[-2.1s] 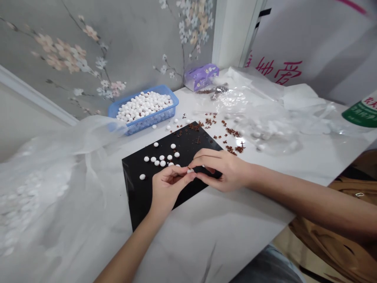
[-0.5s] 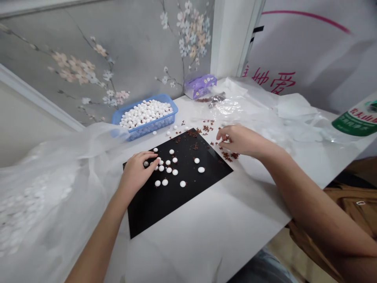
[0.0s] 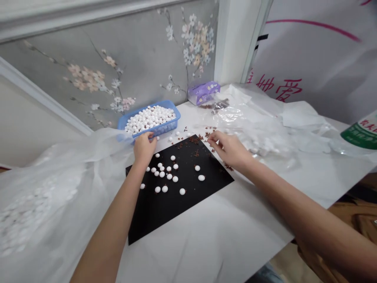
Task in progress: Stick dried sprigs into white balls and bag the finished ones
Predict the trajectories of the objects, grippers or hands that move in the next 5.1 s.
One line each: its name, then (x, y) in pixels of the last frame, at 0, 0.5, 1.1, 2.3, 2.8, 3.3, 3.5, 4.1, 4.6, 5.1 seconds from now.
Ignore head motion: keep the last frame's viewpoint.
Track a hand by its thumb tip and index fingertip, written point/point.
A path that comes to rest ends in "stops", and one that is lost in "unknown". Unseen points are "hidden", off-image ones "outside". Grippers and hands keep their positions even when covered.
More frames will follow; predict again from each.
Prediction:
white ball: (157, 138) (168, 143) (190, 179) (190, 180) (145, 176) hidden hidden hidden hidden hidden
white ball: (197, 167) (197, 167) (197, 167) (197, 167) (197, 167) (197, 167) (197, 167) (197, 167) (195, 176) (191, 179)
dried brown sprig: (208, 139) (186, 183) (194, 174) (192, 177) hidden hidden hidden hidden hidden hidden
left hand: (156, 138)/(155, 135) (168, 145)/(168, 144) (189, 179)/(191, 173) (190, 181)/(193, 178) (149, 175)/(148, 174) (168, 187)/(155, 163) (176, 192)/(161, 165) (162, 178)/(161, 172) (152, 154)/(153, 153) (137, 114)/(137, 111)
right hand: (211, 142)/(208, 143) (197, 185)/(187, 185) (195, 173)/(195, 177) (192, 177)/(196, 173) (199, 201)/(196, 181) (203, 212)/(206, 196) (198, 200)/(207, 198) (192, 191)/(192, 163) (191, 184)/(190, 176) (191, 179)/(187, 182)

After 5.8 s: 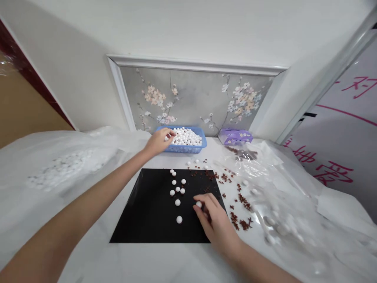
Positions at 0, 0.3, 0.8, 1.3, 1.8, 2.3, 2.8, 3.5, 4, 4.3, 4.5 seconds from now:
white ball: (179, 219) (179, 219) (179, 219) (179, 219) (179, 219) (179, 219) (185, 205) hidden hidden hidden hidden
white ball: (199, 204) (204, 215) hidden hidden hidden hidden hidden hidden hidden hidden hidden
white ball: (183, 182) (183, 182) (183, 182) (183, 182) (183, 182) (190, 190) hidden hidden hidden hidden hidden
left hand: (175, 138)/(178, 139) (199, 192)/(206, 207) (189, 193)/(191, 205) (191, 213)/(187, 203) (184, 174)/(184, 165) (194, 200)/(199, 187) (195, 206)/(192, 204) (176, 129)/(173, 134) (174, 128)/(173, 131) (172, 132)/(172, 133) (181, 167)/(181, 159)
right hand: (199, 208)/(193, 203) (204, 218)/(200, 214) (203, 220)/(200, 208) (202, 217)/(198, 208) (201, 215)/(197, 209) (202, 212)/(198, 208) (202, 212)/(197, 209) (201, 213)/(196, 211) stops

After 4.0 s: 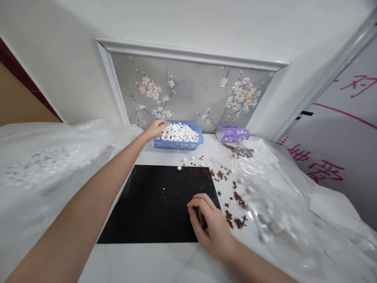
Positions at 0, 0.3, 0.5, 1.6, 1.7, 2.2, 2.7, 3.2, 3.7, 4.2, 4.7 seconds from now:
white ball: (184, 160) (184, 160) (184, 160) (184, 160) (184, 160) (183, 158) (180, 155) (180, 161) (182, 157) (189, 196) (194, 205)
left hand: (169, 123)/(168, 126) (167, 127)/(167, 128) (175, 163)/(176, 156) (169, 140)/(168, 139) (174, 147)/(175, 145) (182, 160)/(186, 162) (181, 157)/(181, 154) (183, 163)/(184, 163) (184, 160)/(184, 159) (187, 197)/(187, 197) (190, 204)/(191, 208)
right hand: (194, 211)/(188, 209) (194, 212)/(188, 211) (193, 212)/(187, 211) (194, 211)/(188, 210) (194, 212)/(188, 211) (194, 212)/(187, 211) (194, 211)/(188, 210) (194, 210)/(189, 210) (194, 209)/(189, 210) (193, 208)/(191, 196) (204, 217)/(196, 214)

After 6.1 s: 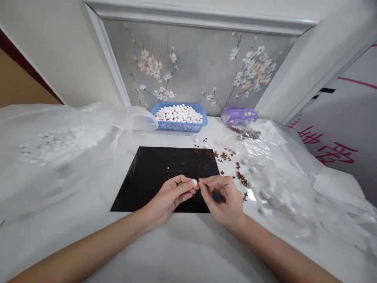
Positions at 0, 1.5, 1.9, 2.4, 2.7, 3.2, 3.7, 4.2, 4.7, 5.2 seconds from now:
white ball: (194, 182) (163, 111) hidden hidden hidden hidden hidden hidden hidden hidden
white ball: (196, 141) (196, 141) (196, 141) (197, 139) (201, 140) (209, 167) (209, 165) (208, 165) (206, 167) (171, 108)
dried brown sprig: hidden hidden hidden hidden (224, 151) (213, 164) (212, 163) (211, 163) (207, 166) hidden
left hand: (194, 182)/(193, 187) (166, 114)/(166, 113) (175, 118)/(178, 114) (196, 140)/(199, 139) (202, 142)/(201, 142) (209, 166)/(210, 167) (208, 166)/(209, 165) (208, 167)/(209, 166) (207, 168)/(207, 168) (172, 108)/(170, 108)
right hand: (203, 187)/(209, 187) (224, 161)/(225, 159) (231, 159)/(227, 159) (224, 160)/(222, 162) (226, 155)/(223, 155) (217, 167)/(214, 167) (214, 170)/(213, 166) (213, 171)/(210, 165) (210, 171)/(206, 166) (224, 159)/(219, 157)

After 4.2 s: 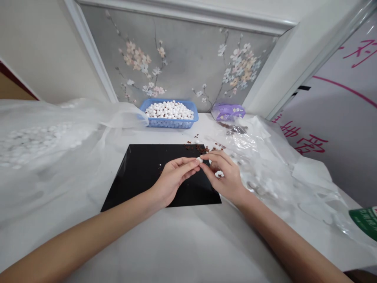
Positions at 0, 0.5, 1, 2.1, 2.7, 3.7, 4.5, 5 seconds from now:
white ball: (199, 160) (197, 162) (160, 104) hidden hidden hidden hidden hidden
white ball: (197, 141) (197, 141) (197, 141) (195, 138) (200, 160) (201, 163) (198, 163) (185, 143)
dried brown sprig: hidden hidden hidden (217, 143) (212, 151) (202, 162) (199, 163) hidden
left hand: (199, 162)/(199, 161) (198, 162)/(198, 163) (161, 105)/(160, 104) (198, 143)/(198, 142) (201, 161)/(200, 156) (198, 162)/(199, 164) (198, 165)/(197, 165) (188, 145)/(185, 144)
right hand: (204, 165)/(201, 160) (201, 166)/(197, 161) (214, 154)/(209, 152) (221, 146)/(218, 145) (214, 154)/(213, 153) (202, 168)/(203, 162) (200, 169)/(199, 163) (191, 182)/(189, 179)

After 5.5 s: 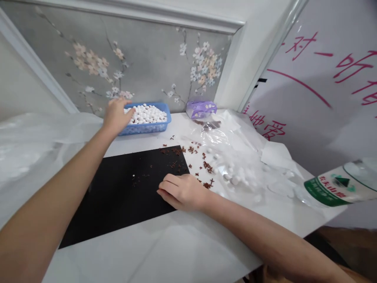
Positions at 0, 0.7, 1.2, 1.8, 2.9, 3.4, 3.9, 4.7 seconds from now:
white ball: hidden (220, 168) (187, 167) (218, 167) hidden hidden hidden hidden
handful of white balls: hidden hidden hidden hidden hidden outside outside (109, 193)
left hand: (138, 106)/(138, 101) (219, 170)/(218, 168) (187, 174)/(182, 168) (221, 173)/(222, 172) outside outside outside (119, 199)/(131, 186)
right hand: (160, 191)/(163, 191) (151, 214)/(169, 209) (152, 214)/(168, 211) (153, 227)/(167, 222) unknown

